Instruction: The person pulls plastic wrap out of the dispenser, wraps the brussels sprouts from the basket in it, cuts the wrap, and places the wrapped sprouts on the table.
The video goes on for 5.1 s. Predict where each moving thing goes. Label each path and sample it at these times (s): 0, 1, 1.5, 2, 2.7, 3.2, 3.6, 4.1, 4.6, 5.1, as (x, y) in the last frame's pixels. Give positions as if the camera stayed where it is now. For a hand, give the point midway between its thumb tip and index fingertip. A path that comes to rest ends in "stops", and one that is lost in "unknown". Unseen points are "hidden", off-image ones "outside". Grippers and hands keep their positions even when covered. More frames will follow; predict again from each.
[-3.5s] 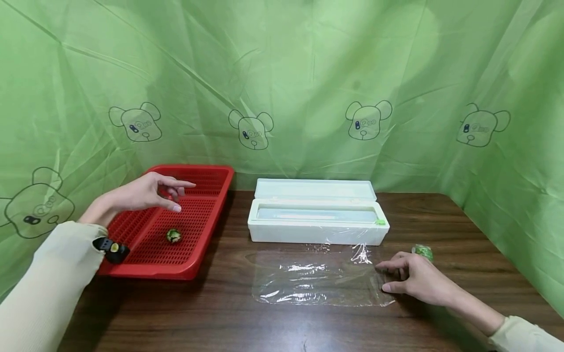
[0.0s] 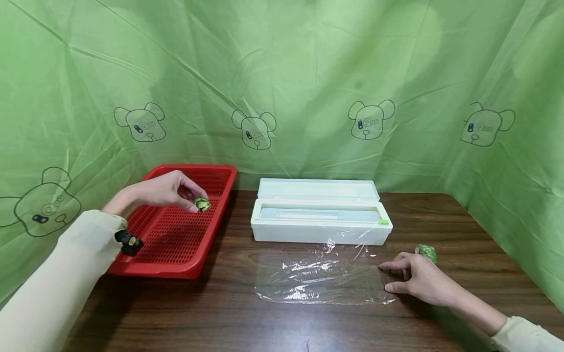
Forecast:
green brussels sprout: (203, 204) (232, 210) (271, 237) (298, 269) (319, 278) stops
left hand: (199, 208) (228, 214) (267, 244) (297, 279) (319, 286) (320, 283) (285, 297) (258, 305) (258, 294) (262, 273)
right hand: (382, 281) (382, 281) (382, 280) (382, 280) (382, 280) (385, 277) (389, 282) (388, 309) (390, 297) (387, 282)

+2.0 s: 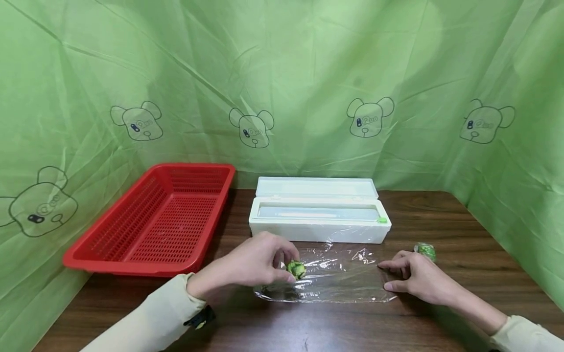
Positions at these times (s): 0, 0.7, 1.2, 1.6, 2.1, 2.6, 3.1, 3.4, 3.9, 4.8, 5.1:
green brussels sprout: (296, 269) (317, 278) (320, 276) (318, 276) (318, 276) (318, 276) (318, 276) (318, 276) (320, 275) (316, 271) (316, 266)
clear plastic wrap sheet: (322, 277) (327, 276) (328, 275) (328, 275) (326, 276) (325, 273) (323, 268) (325, 268) (329, 267) (322, 262) (319, 258)
left hand: (295, 278) (317, 285) (319, 282) (283, 296) (256, 305) (256, 294) (260, 272) (287, 280) (319, 280) (316, 266) (316, 264)
right hand: (381, 279) (381, 279) (384, 276) (387, 281) (386, 308) (389, 296) (386, 282) (382, 279) (373, 271) (319, 274) (318, 269)

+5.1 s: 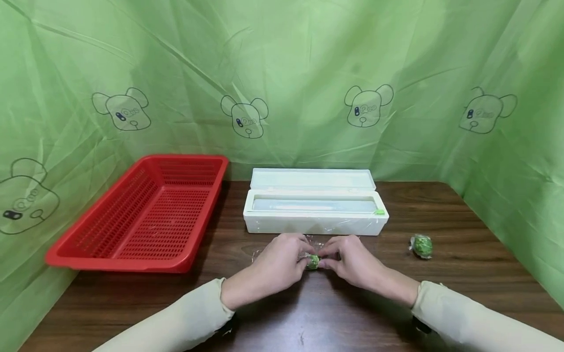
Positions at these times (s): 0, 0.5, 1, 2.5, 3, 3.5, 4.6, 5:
green brussels sprout: (313, 261) (313, 257) (313, 252) (312, 244) stops
clear plastic wrap sheet: (316, 252) (316, 251) (316, 248) (320, 244) (321, 242) (313, 241) (322, 243) (322, 242)
left hand: (313, 259) (312, 260) (311, 253) (307, 249) (308, 248) (307, 246) (318, 245) (358, 225)
right hand: (314, 263) (314, 257) (315, 257) (336, 251) (342, 245) (312, 249) (353, 228) (380, 213)

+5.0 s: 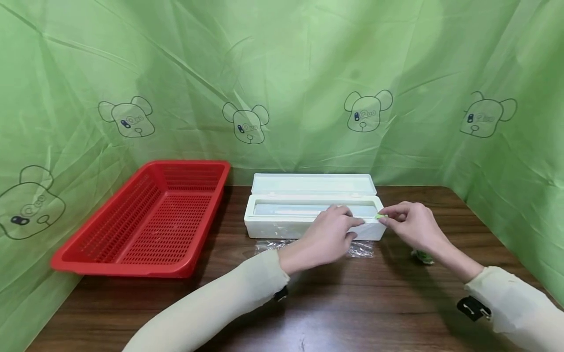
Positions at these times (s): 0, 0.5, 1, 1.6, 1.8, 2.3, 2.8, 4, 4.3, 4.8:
small green slide cutter: (379, 216) (379, 216) (379, 216) (384, 218) (383, 217) (381, 217) (377, 218) (354, 217) (342, 217) (330, 217)
left hand: (359, 230) (368, 224) (379, 213) (389, 217) (389, 217) (385, 219) (380, 220) (355, 220) (344, 219) (332, 219)

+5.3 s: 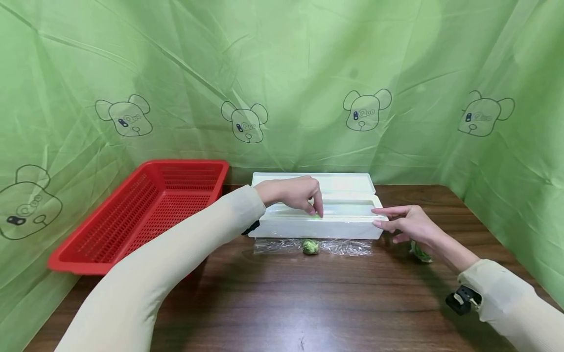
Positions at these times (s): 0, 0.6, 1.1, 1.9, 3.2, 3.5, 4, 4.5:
small green slide cutter: (316, 216) (299, 216) (283, 216) (266, 215) (251, 214) hidden hidden hidden
left hand: (317, 218) (300, 217) (283, 217) (265, 217) (253, 214) (262, 219) (263, 224) (260, 224)

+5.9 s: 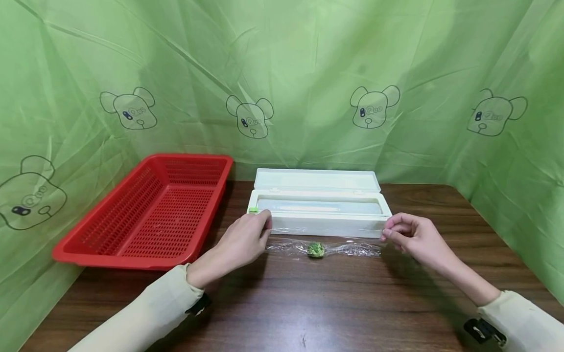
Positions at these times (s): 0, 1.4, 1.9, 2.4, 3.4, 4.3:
green brussels sprout: (316, 250) (316, 250) (316, 250) (316, 250) (317, 251) (323, 267)
clear plastic wrap sheet: (323, 244) (324, 250) (324, 250) (324, 249) (319, 252) (324, 269)
left hand: (266, 233) (266, 246) (267, 250) (273, 248) (305, 253) (313, 263)
right hand: (385, 234) (382, 245) (378, 250) (377, 247) (323, 255) (331, 281)

